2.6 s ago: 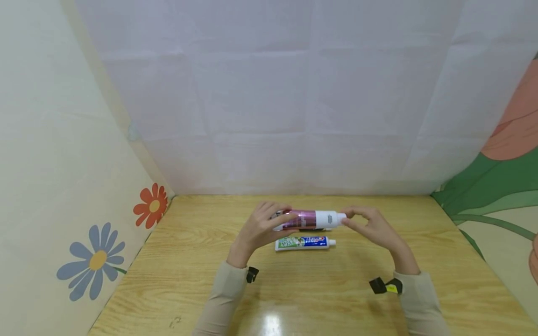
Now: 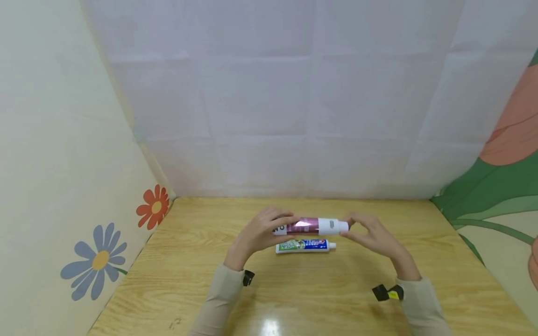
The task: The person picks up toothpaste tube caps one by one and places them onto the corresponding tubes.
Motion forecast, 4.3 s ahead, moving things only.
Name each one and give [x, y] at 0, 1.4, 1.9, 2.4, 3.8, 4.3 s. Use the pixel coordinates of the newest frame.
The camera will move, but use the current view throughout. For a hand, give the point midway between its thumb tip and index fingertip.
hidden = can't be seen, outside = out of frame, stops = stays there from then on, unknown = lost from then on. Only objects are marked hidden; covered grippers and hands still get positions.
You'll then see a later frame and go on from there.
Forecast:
pink and white toothpaste tube: [306, 226] [307, 238] [306, 244] [306, 249] [306, 260] [305, 264]
white toothpaste cap: [344, 227] [345, 239] [344, 244] [343, 250] [340, 260] [340, 264]
left hand: [288, 231] [282, 241] [281, 247] [279, 251] [277, 263] [277, 266]
right hand: [333, 232] [334, 242] [333, 248] [333, 252] [330, 264] [331, 267]

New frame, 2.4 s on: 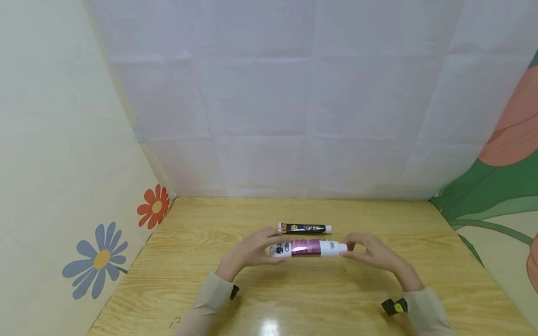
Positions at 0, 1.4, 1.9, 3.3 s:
pink and white toothpaste tube: [306, 248] [306, 259] [305, 263] [306, 267]
white toothpaste cap: [343, 249] [340, 260] [340, 264] [339, 267]
left hand: [280, 251] [277, 262] [277, 266] [277, 269]
right hand: [332, 252] [330, 263] [331, 267] [331, 269]

